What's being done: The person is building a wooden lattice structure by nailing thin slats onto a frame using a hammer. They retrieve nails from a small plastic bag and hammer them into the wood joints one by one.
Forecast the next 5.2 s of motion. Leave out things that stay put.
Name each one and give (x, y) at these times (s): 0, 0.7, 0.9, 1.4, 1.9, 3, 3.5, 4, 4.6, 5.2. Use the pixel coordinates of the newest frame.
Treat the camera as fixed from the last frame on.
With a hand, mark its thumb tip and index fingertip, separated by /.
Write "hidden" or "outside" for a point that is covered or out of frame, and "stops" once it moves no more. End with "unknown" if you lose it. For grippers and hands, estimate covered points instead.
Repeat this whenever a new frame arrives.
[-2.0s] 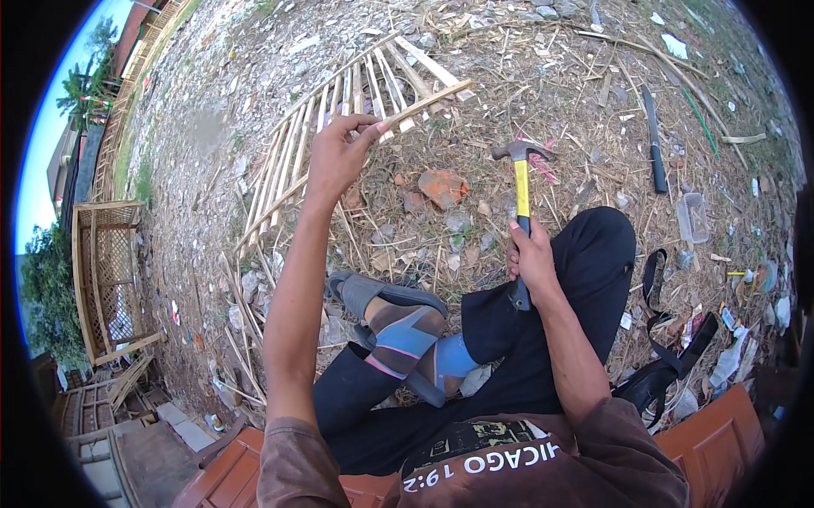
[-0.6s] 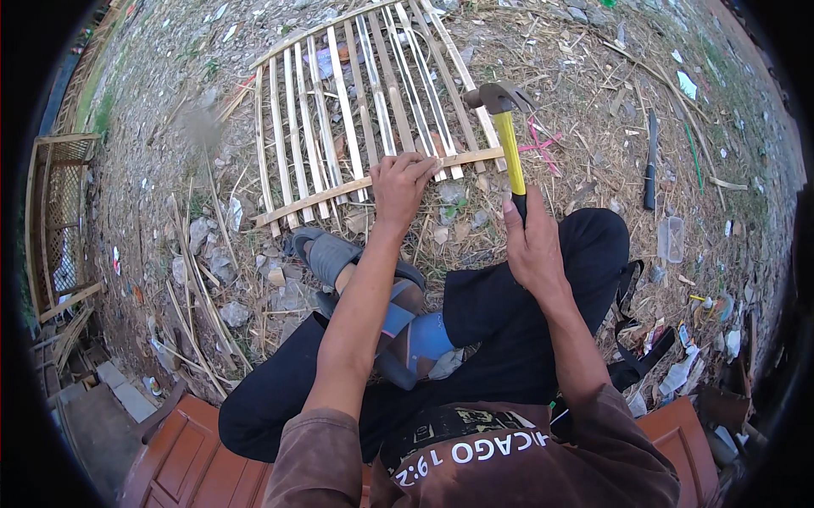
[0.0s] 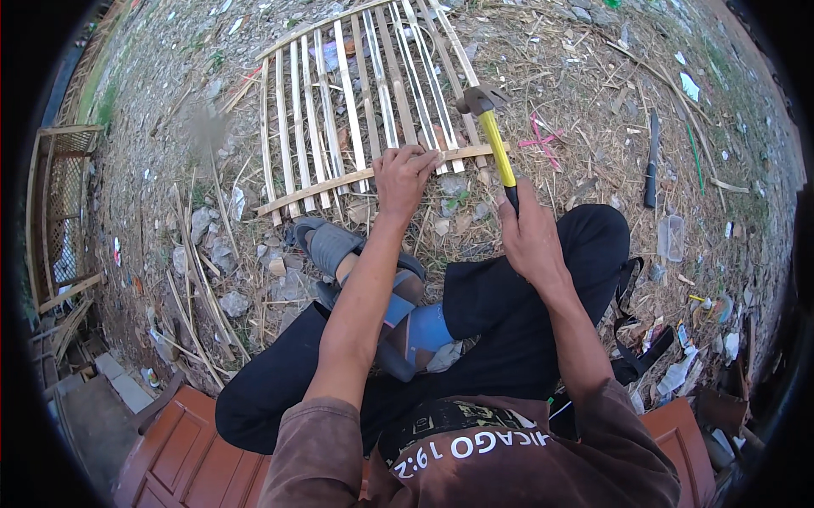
wooden slatted lattice panel: (365, 99) (365, 93) (369, 72) outside outside outside outside (393, 16) (318, 28) (343, 97)
yellow-handled claw hammer: (500, 155) (540, 188) (552, 188) (547, 186) (531, 160) outside (570, 24) (558, 144) (591, 151) (495, 162)
left hand: (436, 163)/(433, 153) (378, 187)/(384, 160) (372, 145)/(376, 115) outside outside outside outside outside (320, 102)/(327, 90) (383, 192)/(379, 162)
right hand: (501, 202)/(512, 196) (525, 202)/(528, 209) (533, 201)/(534, 207) (528, 199)/(532, 204) (517, 189)/(521, 183) outside outside/(505, 14) (524, 138)/(511, 147) (557, 144)/(546, 151) (491, 194)/(497, 192)

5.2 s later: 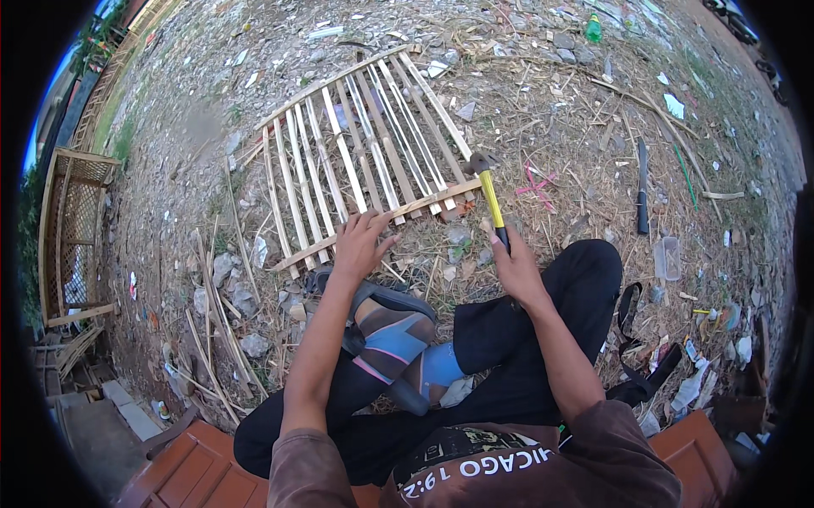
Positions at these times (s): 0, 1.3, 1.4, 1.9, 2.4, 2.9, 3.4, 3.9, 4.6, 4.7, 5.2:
wooden slatted lattice panel: (356, 155) (359, 169) (364, 168) (361, 170) (363, 173) (360, 181) (361, 176) (362, 177) (364, 171) (362, 175) (369, 166)
yellow-handled claw hammer: (493, 208) (478, 200) (495, 179) (482, 217) (475, 216) (481, 192) (473, 220) (498, 216) (487, 208) (501, 181) (516, 225)
right hand: (492, 238)/(498, 236) (485, 229)/(495, 235) (492, 218)/(500, 225) (475, 249)/(484, 253) (483, 235)/(495, 241) (480, 229)/(492, 237) (479, 246)/(492, 254) (498, 230)/(501, 247) (492, 223)/(501, 240) (500, 197)/(507, 220) (515, 230)/(509, 248)

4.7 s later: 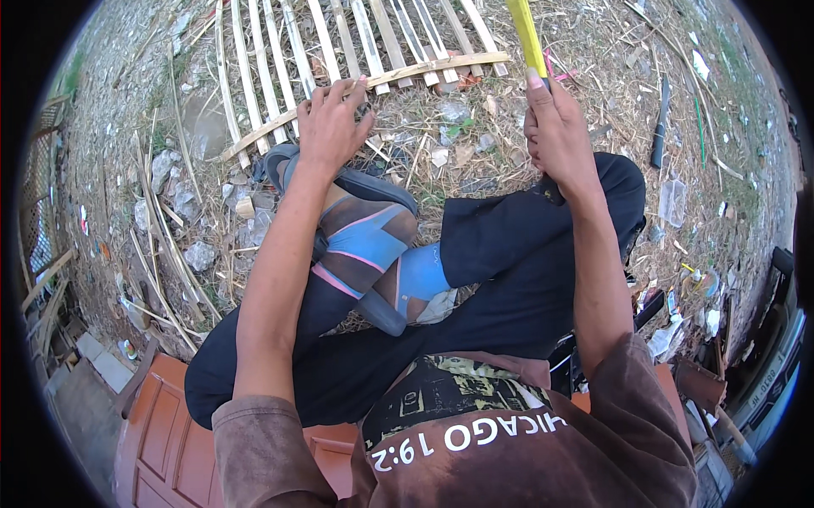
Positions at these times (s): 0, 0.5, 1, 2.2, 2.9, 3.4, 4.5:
wooden slatted lattice panel: (336, 36) (347, 26) outside (354, 7) (344, 24) (340, 23) (337, 36)
yellow-handled claw hammer: (534, 57) (532, 116) (558, 109) (553, 112) (499, 84) (498, 69) (507, 46)
left hand: (367, 118)/(363, 85) (369, 104)/(362, 74) outside (360, 100)/(355, 74) (375, 106)/(372, 83) stops
right hand: (531, 75)/(531, 106) (530, 121)/(519, 141) (553, 119)/(530, 130) (544, 127)/(530, 143) (513, 110)/(525, 116) (511, 102)/(522, 108) (503, 92)/(512, 106)

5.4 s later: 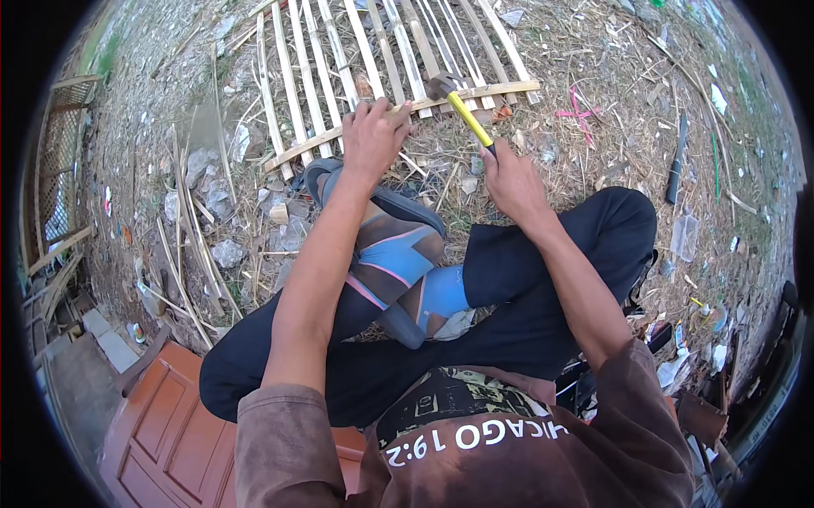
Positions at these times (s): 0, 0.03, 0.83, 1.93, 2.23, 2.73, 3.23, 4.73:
wooden slatted lattice panel: (375, 58) (372, 58) (371, 57) (371, 60) (367, 60) (379, 54) (369, 62) outside
yellow-handled claw hammer: (473, 124) (469, 122) (536, 108) (535, 92) (523, 83) (517, 113) (553, 75) (596, 132)
left hand: (409, 128)/(408, 105) (409, 128)/(409, 105) (405, 128)/(405, 106) (403, 129)/(403, 108) (401, 128)/(400, 109) (409, 127)/(409, 106) (399, 127)/(400, 108) outside
right hand: (485, 142)/(496, 146) (482, 148)/(495, 151) (548, 135)/(558, 147) (539, 126)/(547, 136) (526, 124)/(538, 135) (534, 134)/(545, 145) (548, 102)/(554, 121) (592, 132)/(577, 147)

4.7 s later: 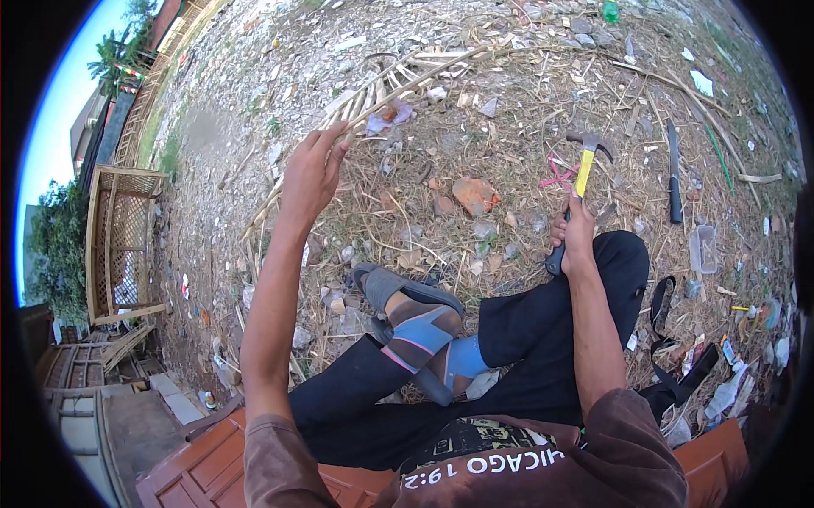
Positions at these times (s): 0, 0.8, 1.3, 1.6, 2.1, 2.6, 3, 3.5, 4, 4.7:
wooden slatted lattice panel: (346, 117) (307, 87) (305, 87) (311, 93) (310, 94) (312, 102) (336, 110) (343, 125) (341, 109) (321, 89)
yellow-handled claw hammer: (579, 188) (555, 193) (548, 193) (549, 191) stops
left hand: (347, 142)/(343, 124) (274, 54)/(274, 57) (277, 57)/(276, 60) (300, 64)/(297, 65) (295, 58)/(292, 67) (269, 42)/(297, 65) (303, 54)/(338, 75) (342, 68)/(361, 89) (361, 78)/(349, 78) (307, 86)/(296, 58)
right hand: (574, 190)/(566, 209) (554, 192)/(549, 215) (545, 193)/(541, 215) stops

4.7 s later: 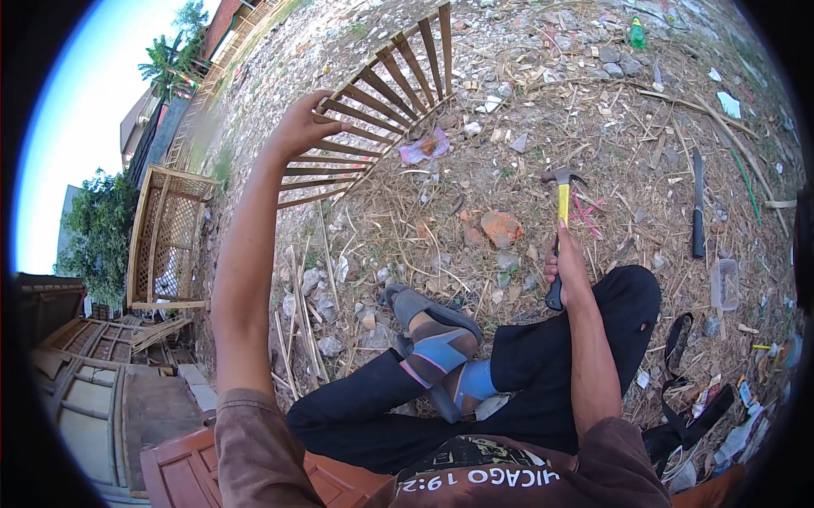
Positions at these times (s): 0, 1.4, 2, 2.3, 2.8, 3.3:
wooden slatted lattice panel: (359, 127) (319, 124) (336, 127) (317, 114) (355, 141) (398, 176)
left hand: (345, 124)/(335, 97) (253, 83)/(244, 62) (274, 71)/(266, 61) (265, 65)/(253, 55) (344, 145)/(343, 134) (426, 231)/(420, 209)

